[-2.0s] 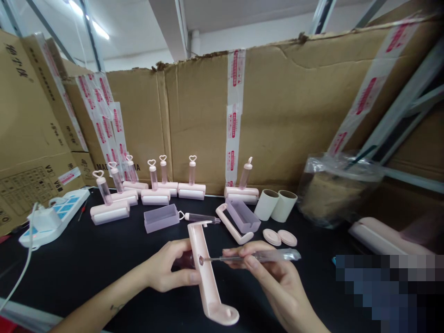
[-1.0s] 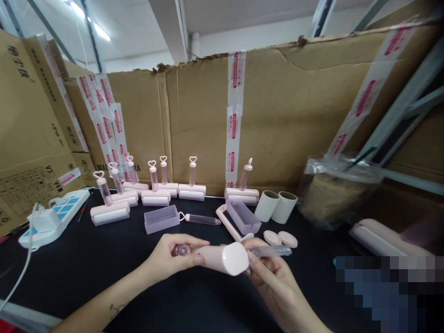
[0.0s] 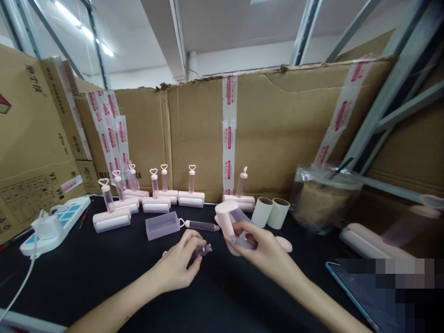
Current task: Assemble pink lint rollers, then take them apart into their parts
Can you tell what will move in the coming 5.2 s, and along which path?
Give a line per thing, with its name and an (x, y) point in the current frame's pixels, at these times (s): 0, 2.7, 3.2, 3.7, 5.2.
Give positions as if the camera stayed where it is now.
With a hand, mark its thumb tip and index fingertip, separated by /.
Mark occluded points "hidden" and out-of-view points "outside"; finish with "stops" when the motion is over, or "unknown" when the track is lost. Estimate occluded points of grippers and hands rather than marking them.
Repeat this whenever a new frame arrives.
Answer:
pink roller frame: (229, 225) (241, 252) stops
purple handle with heart loop: (197, 251) (199, 228) stops
slim metal pry tool: (243, 242) (310, 247) stops
pink roller frame: (238, 199) (238, 199) (238, 199) (227, 188) (217, 265)
purple handle with heart loop: (241, 185) (241, 185) (244, 183) (252, 193) (196, 259)
translucent purple roller cover: (241, 206) (241, 206) (241, 206) (225, 198) (261, 262)
left hand: (198, 257)/(206, 247) (199, 242)/(204, 232) (198, 239)/(203, 232) (207, 224)/(217, 232) (219, 260)/(211, 265)

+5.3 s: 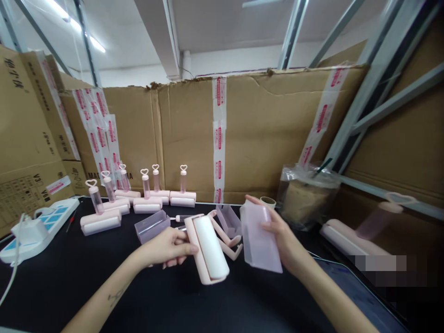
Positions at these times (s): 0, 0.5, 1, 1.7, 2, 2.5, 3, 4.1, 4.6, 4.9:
pink roller frame: (197, 252) (191, 245) (189, 244) (201, 234) (206, 241) (193, 261) (184, 303) (187, 308) (184, 307) (186, 304)
purple handle with heart loop: (173, 251) (166, 248) (166, 247) (191, 277) (208, 283) (195, 302) (187, 327) (191, 332) (188, 332) (190, 328)
translucent purple roller cover: (260, 239) (236, 207) (230, 212) stops
white adhesive roll: (211, 247) (204, 239) (202, 239) (203, 219) (205, 226) (193, 245) (183, 283) (185, 289) (184, 287) (186, 284)
left hand: (198, 249)/(193, 255) (192, 241)/(188, 247) (191, 241)/(187, 247) (201, 244)/(203, 237) (177, 216)/(190, 220) (196, 250)/(195, 240) (201, 292)/(199, 266) (208, 292)/(203, 278) (206, 292)/(201, 271) (208, 304)/(202, 267)
right hand: (258, 221)/(247, 200) (236, 208)/(246, 201) (228, 220)/(235, 209) (226, 229)/(223, 221) (229, 228)/(228, 225) (215, 243)/(215, 244) (207, 279)/(212, 270) (208, 283)/(212, 272) (208, 283)/(209, 270) (211, 283)/(208, 268)

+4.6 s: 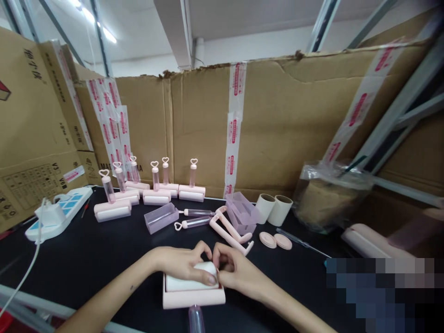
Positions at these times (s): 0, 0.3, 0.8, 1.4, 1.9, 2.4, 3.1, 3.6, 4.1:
pink roller frame: (194, 298) (196, 296) (200, 294) (198, 291) (203, 294) (215, 290) (207, 279) stops
purple handle with heart loop: (196, 321) (199, 318) (203, 320) (202, 328) (208, 323) (225, 321) (209, 310) stops
white adhesive roll: (192, 278) (194, 276) (198, 271) (196, 271) (197, 271) (197, 248) (192, 236) (192, 237) (197, 228)
left hand: (215, 286)/(210, 265) (217, 297)/(211, 261) (221, 284)/(213, 272) (219, 280)/(205, 274) (219, 261)/(212, 271) (206, 223)/(208, 244) (199, 244)/(204, 228) (192, 246)/(199, 228) (199, 236)/(204, 217)
right hand: (217, 277)/(218, 265) (220, 278)/(217, 262) (223, 272)/(223, 261) (217, 268)/(224, 261) (222, 269)/(225, 260) (230, 256)/(239, 251) (231, 247)/(236, 247) (221, 252)/(225, 253) (222, 242)/(218, 238)

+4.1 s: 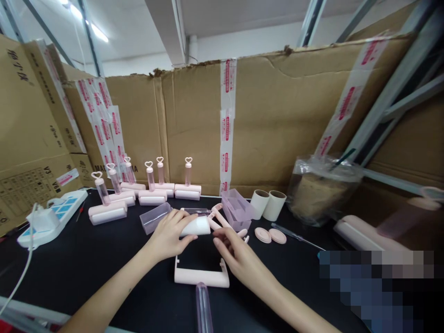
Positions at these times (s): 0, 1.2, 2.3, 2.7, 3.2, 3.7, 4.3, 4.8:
white adhesive roll: (192, 227) (197, 226) (205, 228) (207, 230) (200, 219) (201, 222) (211, 247) (310, 202)
round pink end cap: (211, 225) (249, 230) (273, 248) stops
round pink end cap: hidden hidden (229, 235) (232, 237) (259, 226) (272, 244) stops
left hand: (195, 234)/(199, 215) (200, 236)/(202, 216) (197, 228)/(192, 213) (200, 232)/(194, 215) (191, 220)/(187, 207) (190, 220)/(187, 209) (209, 246)/(201, 223) (201, 236)/(201, 240)
right hand: (217, 239)/(213, 235) (250, 239)/(245, 232) (227, 235)/(225, 228) (228, 239)/(227, 230) (261, 230)/(261, 224) (277, 250)/(280, 250) (213, 261)/(210, 232) (301, 206)/(317, 198)

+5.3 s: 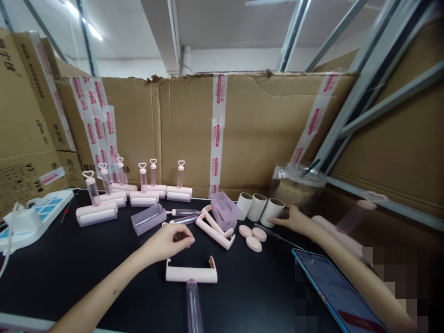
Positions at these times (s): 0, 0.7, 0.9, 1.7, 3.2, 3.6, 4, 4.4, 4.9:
slim metal pry tool: (277, 236) (277, 236) (277, 236) hidden (238, 236) (233, 237) (230, 238) (228, 240) (257, 227)
pink roller frame: (191, 275) (199, 244) (200, 234) (200, 251) (201, 259) (199, 261) (199, 262) (202, 269) (201, 241)
purple handle with heart loop: (194, 308) (190, 279) (182, 266) (177, 244) (182, 254) (181, 258) (181, 259) (184, 262) (183, 241)
left hand: (193, 238)/(192, 243) (189, 226)/(174, 235) (197, 233)/(190, 238) (195, 253)/(196, 247) (201, 266)/(198, 256) (201, 269)/(199, 259) (201, 273)/(199, 262) (207, 279)/(204, 270) (197, 248)/(193, 217)
right hand: (266, 218)/(272, 205) (212, 252)/(211, 252) (211, 246)/(211, 244) unknown

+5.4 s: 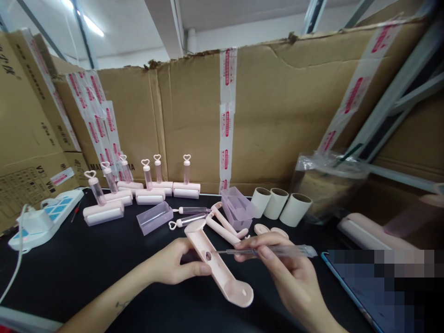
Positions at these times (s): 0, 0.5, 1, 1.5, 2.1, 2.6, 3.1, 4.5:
slim metal pry tool: (271, 252) (263, 253) (254, 251) (247, 250) (270, 247) (270, 253) (256, 252) (267, 261)
pink roller frame: (212, 263) (212, 267) (208, 267) (207, 268) (213, 258) (213, 269) (211, 274) (209, 255)
left hand: (210, 269)/(212, 260) (211, 274)/(209, 265) (210, 278)/(208, 266) (211, 280)/(216, 259) (209, 265)/(201, 226) (212, 278)/(216, 261) (211, 281)/(214, 266) (212, 260)/(209, 245)
right hand: (258, 247)/(251, 246) (251, 249)/(246, 251) (248, 246)/(243, 248) (242, 245)/(237, 248) (263, 244)/(256, 245) (258, 251)/(251, 253) (253, 247)/(248, 252) (242, 260)/(239, 242)

